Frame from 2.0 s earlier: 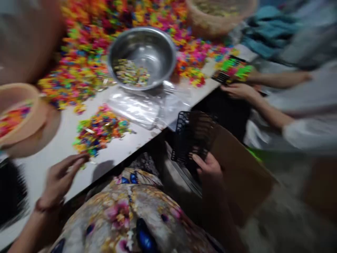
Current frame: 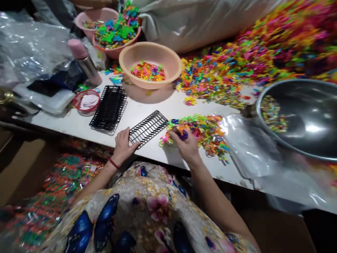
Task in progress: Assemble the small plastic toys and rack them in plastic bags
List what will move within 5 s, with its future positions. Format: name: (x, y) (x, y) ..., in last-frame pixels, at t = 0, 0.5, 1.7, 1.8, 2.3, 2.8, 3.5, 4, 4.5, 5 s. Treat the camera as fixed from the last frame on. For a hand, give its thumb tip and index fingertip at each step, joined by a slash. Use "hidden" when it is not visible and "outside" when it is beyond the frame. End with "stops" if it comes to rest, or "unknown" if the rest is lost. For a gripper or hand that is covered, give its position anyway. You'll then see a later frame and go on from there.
black plastic grid rack: (147, 129) (151, 125) (150, 124) (154, 123) (156, 124) (155, 124) (157, 121) (158, 124) (156, 125) (155, 124)
blue and orange plastic toy: (182, 132) (137, 124) (129, 126) (132, 126) (136, 126) (133, 120) hidden hidden hidden hidden
yellow and orange plastic toy: hidden hidden hidden hidden (179, 132) (165, 124) (137, 124) stops
pink and red plastic toy: hidden hidden hidden hidden hidden hidden hidden hidden (190, 125) (153, 127)
left hand: (140, 142)/(130, 127) (139, 136)/(126, 117) (127, 119)/(128, 109) (128, 117)/(131, 110) (144, 128)/(135, 111) (136, 125)/(131, 109) (136, 126)/(133, 111) (144, 127)/(145, 120) (138, 127)/(137, 111) (140, 127)/(140, 112)
right hand: (171, 132)/(172, 132) (132, 128)/(132, 125) (129, 128)/(128, 130) (132, 128)/(130, 127) (173, 142)/(174, 141) (161, 130)/(161, 128) (139, 128)/(136, 128) (176, 129)/(172, 128) (190, 128)/(188, 121) (159, 131)/(157, 133)

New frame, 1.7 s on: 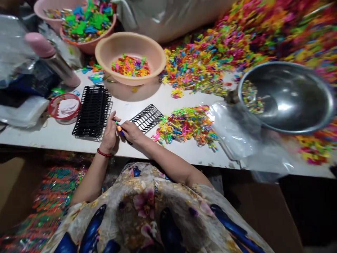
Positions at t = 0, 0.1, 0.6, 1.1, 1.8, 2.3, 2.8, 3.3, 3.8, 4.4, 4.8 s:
black plastic grid rack: (141, 123) (144, 121) (147, 123) (146, 123) (147, 120) (149, 123) (147, 124) stops
yellow and orange plastic toy: hidden hidden (171, 127) (156, 122) (127, 125) (128, 124) (125, 125) (126, 126) (125, 125) (125, 125) hidden
pink and red plastic toy: hidden hidden hidden hidden hidden hidden (181, 120) (144, 126) (146, 119) (131, 125) (129, 128)
left hand: (115, 122)/(115, 111) (115, 120)/(119, 111) (135, 128)/(123, 112) (126, 127)/(118, 111) (127, 128)/(120, 112) (135, 127)/(135, 120) (129, 129)/(124, 112) (131, 128)/(128, 112) (126, 128)/(126, 114) (127, 129)/(126, 114) (134, 132)/(130, 114)
right hand: (119, 130)/(119, 132) (123, 130)/(120, 129) (166, 138)/(167, 137) (153, 128)/(153, 126) (130, 129)/(127, 129) (168, 125)/(164, 125) (182, 123)/(179, 116) (151, 129)/(149, 131) (139, 124)/(142, 122) (130, 128)/(128, 129) (133, 128)/(128, 126)

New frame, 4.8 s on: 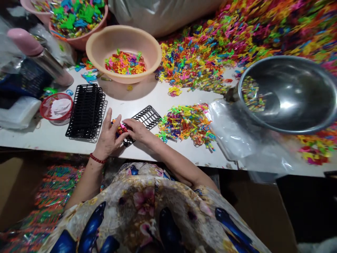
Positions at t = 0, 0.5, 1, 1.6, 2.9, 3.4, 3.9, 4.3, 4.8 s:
green and blue plastic toy: hidden (166, 133) (153, 131) (127, 123) (122, 126) hidden hidden hidden hidden
pink and green plastic toy: (147, 145) (147, 145) (147, 145) (147, 145) (130, 124) (131, 123) (128, 128) hidden hidden
left hand: (127, 133)/(122, 115) (126, 128)/(126, 124) (124, 129)/(124, 113) (125, 129)/(121, 111) (125, 130)/(123, 112) (127, 130)/(129, 115) (130, 133)/(131, 118) (132, 132)/(132, 116) (132, 127)/(132, 113)
right hand: (127, 128)/(122, 126) (172, 137)/(170, 136) (156, 134)/(153, 132) (128, 126)/(126, 128) (127, 126)/(126, 127) (128, 126)/(127, 128) (127, 126)/(125, 127) (171, 131)/(165, 130) (157, 127)/(152, 123)

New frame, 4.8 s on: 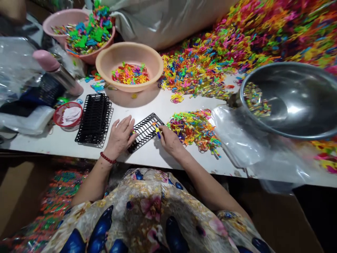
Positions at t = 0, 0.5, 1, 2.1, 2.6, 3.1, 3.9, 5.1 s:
blue and yellow plastic toy: (157, 129) (140, 127) (135, 129) hidden hidden hidden hidden hidden
green and magenta plastic toy: hidden hidden hidden (144, 122) (136, 130) (135, 131) (137, 129) hidden
yellow and green plastic toy: hidden hidden hidden hidden hidden hidden (146, 123) (134, 120)
left hand: (136, 133)/(136, 120) (136, 135)/(134, 117) (136, 135)/(137, 120) (132, 131)/(134, 113) (136, 133)/(140, 118) (136, 134)/(140, 119) (136, 132)/(139, 116) (141, 136)/(147, 122)
right hand: (160, 133)/(155, 130) (137, 128)/(135, 129) (133, 133)/(131, 130) (143, 126)/(144, 114) (135, 130)/(132, 123) (198, 122)/(194, 118) (141, 126)/(142, 127) (143, 129)/(139, 127)

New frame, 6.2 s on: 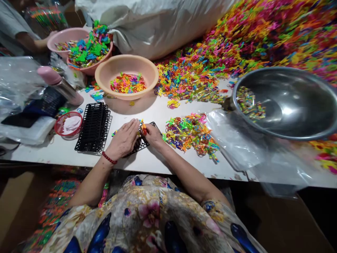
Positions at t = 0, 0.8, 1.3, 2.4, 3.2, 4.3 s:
green plastic toy: hidden hidden (173, 118) (141, 129) hidden hidden
left hand: (137, 136)/(141, 122) (141, 136)/(143, 127) (144, 131)/(144, 127) (145, 133)/(145, 124) (146, 132)/(149, 121) (147, 136)/(149, 123)
right hand: (143, 130)/(140, 131) (168, 127)/(166, 127) (174, 125)/(171, 124) (146, 132)/(143, 131) (185, 127)/(183, 126) (160, 129)/(157, 126)

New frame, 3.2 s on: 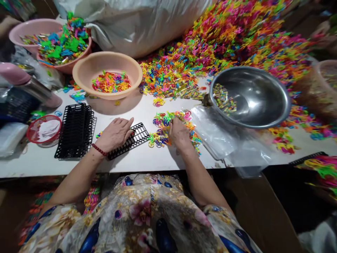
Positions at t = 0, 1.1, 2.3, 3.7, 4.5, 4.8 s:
left hand: (132, 132)/(135, 120) (134, 135)/(135, 122) (135, 139)/(138, 120) (139, 139)/(143, 121) (143, 138)/(146, 124) (142, 138)/(145, 124)
right hand: (170, 124)/(168, 123) (146, 127)/(144, 125) (138, 130)/(134, 130) (141, 128)/(136, 127) (168, 125)/(167, 117) (177, 121)/(175, 118)

